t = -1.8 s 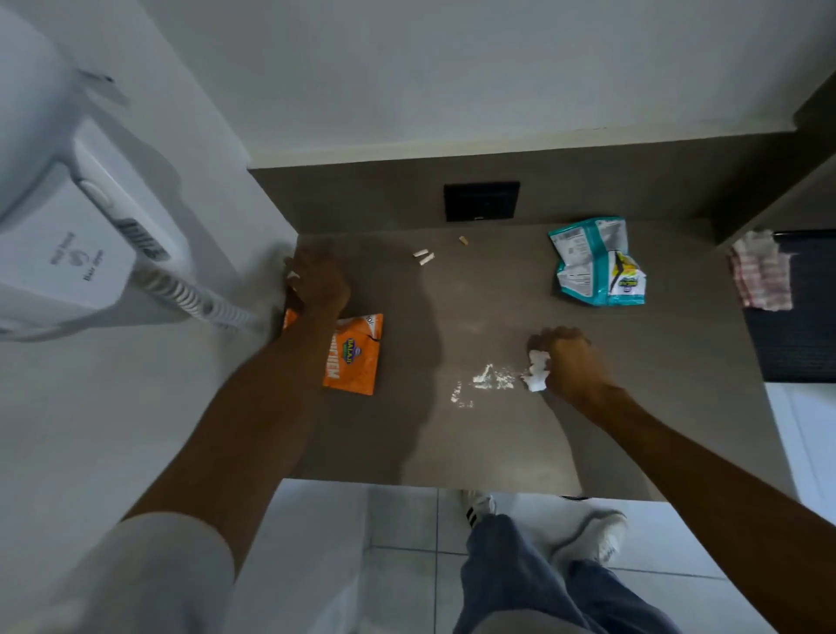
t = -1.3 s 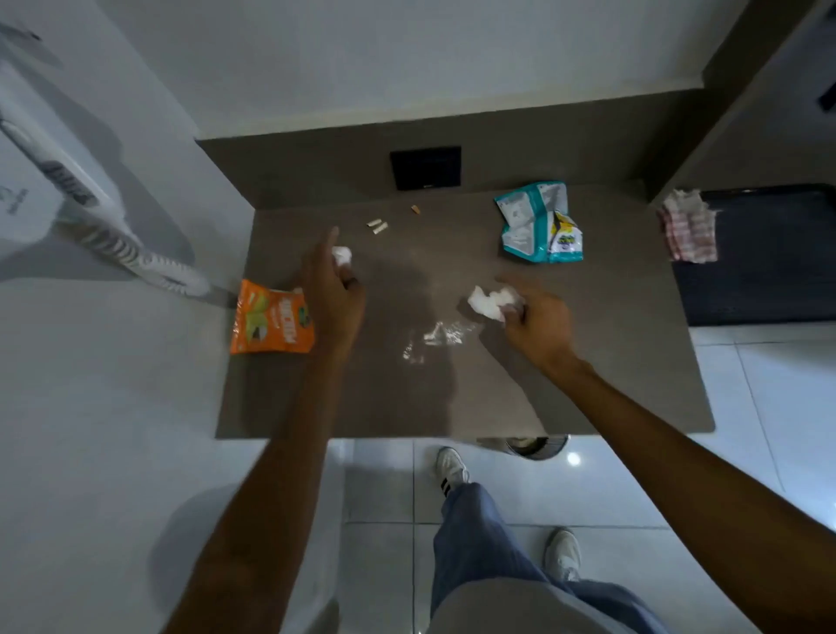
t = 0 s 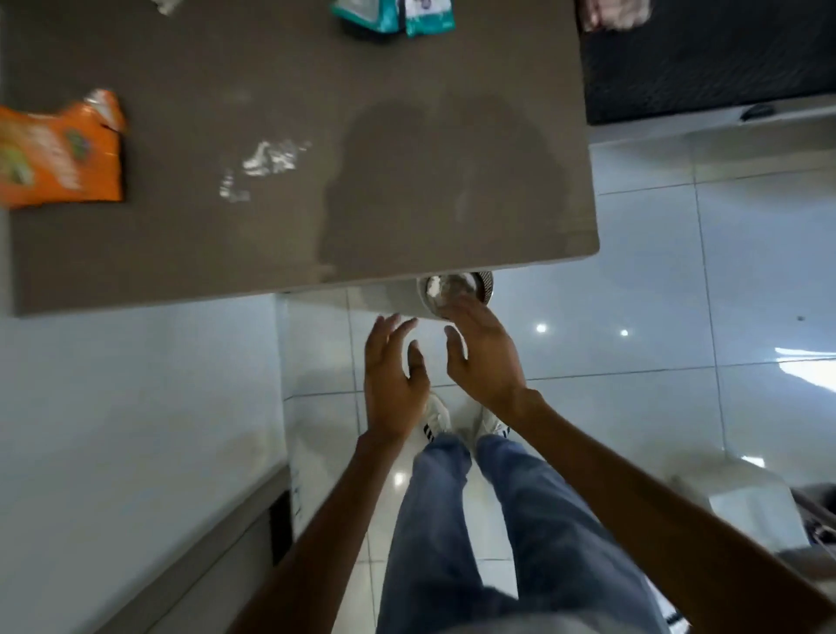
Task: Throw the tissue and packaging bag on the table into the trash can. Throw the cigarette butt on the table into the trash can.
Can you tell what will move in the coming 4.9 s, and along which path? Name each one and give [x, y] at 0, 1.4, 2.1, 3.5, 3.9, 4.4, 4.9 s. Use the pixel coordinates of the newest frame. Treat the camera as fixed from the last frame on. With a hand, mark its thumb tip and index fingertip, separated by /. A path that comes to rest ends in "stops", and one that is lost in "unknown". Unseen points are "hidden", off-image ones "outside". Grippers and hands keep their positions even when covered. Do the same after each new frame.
orange snack bag: [59, 157] [387, 335] [437, 266] hidden hidden [442, 294] [442, 294]
teal snack bag: [395, 13] [429, 307] [465, 300] hidden hidden [463, 291] [463, 291]
pair of white cigarette butts: [166, 5] [166, 5] hidden hidden [225, 94] hidden hidden
small brown cigarette butt: outside outside hidden hidden [298, 78] hidden hidden
left hand: [418, 345]/[411, 322] [406, 366]/[402, 346] [457, 273]/[454, 272] [171, 13]/[177, 9] [226, 104]/[226, 88] [460, 320]/[458, 314] [453, 317]/[454, 310]
right hand: [449, 331]/[441, 306] [420, 375]/[410, 359] [454, 270]/[459, 272] outside [280, 64]/[264, 75] [474, 315]/[473, 312] [477, 315]/[471, 309]

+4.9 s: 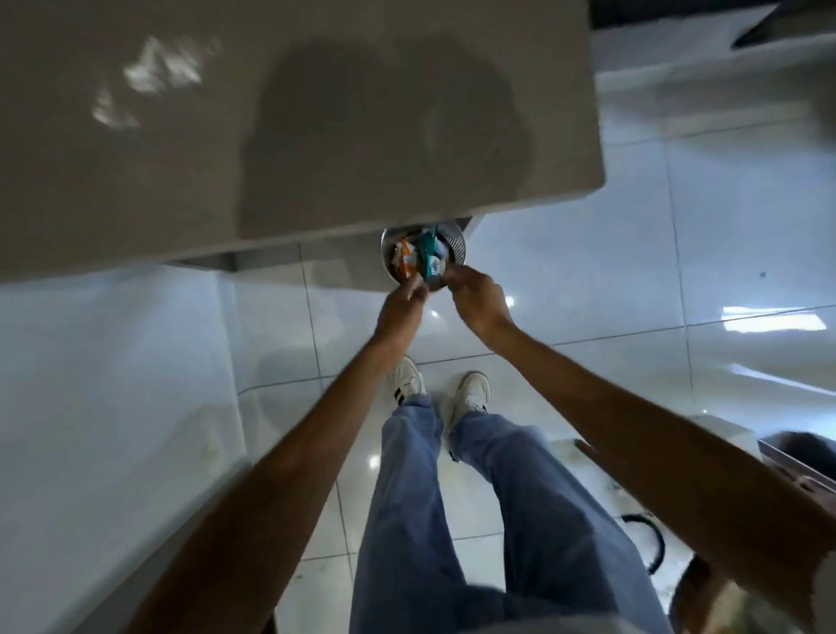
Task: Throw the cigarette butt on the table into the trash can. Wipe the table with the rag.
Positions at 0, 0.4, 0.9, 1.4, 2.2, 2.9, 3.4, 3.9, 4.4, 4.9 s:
red and white checked rag: outside outside outside outside [506, 65] [506, 65] outside [118, 154] [204, 284] [307, 269]
round metal trash can: [423, 252] [423, 252] [423, 252] [423, 252] [423, 250] [327, 300] [243, 298] [196, 322] [168, 353] [277, 371]
left hand: [424, 284]/[423, 277] [454, 62]/outside outside [420, 55]/outside [410, 265]/[379, 264] [325, 341]/[320, 319] [240, 320]/[243, 300] [191, 357]/[183, 326] [156, 353]/[160, 329] [267, 389]/[265, 362]
right hand: [452, 280]/[443, 273] [558, 47]/outside outside [475, 58]/outside [437, 266]/[466, 243] [411, 85]/outside outside [49, 240]/[34, 105] [203, 329]/[95, 297] [269, 279]/[253, 273]

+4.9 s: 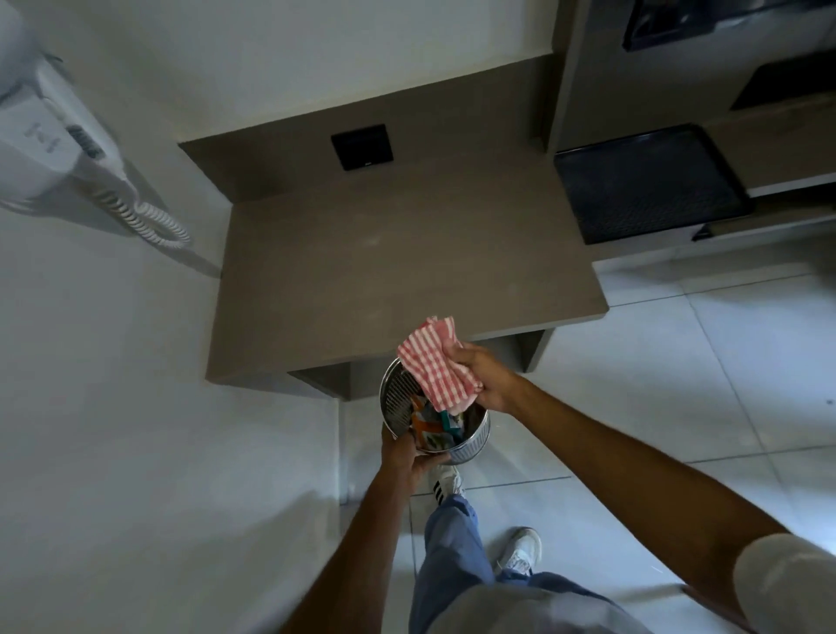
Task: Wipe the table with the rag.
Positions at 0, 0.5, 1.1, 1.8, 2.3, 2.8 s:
red and white checked rag: [439, 365] [537, 292] [537, 292] [537, 292] [530, 281] [576, 191]
round metal trash can: [434, 409] [514, 381] [523, 386] [529, 357] [529, 357] hidden
left hand: [427, 421]/[420, 412] [500, 405]/[493, 393] [515, 404]/[496, 394] [530, 397]/[522, 378] [513, 262]/[501, 257] [563, 185]/[550, 168]
right hand: [442, 351]/[430, 352] [546, 270]/[558, 261] [552, 401]/[552, 398] [552, 386]/[538, 374] [528, 282]/[529, 254] [597, 179]/[595, 150]

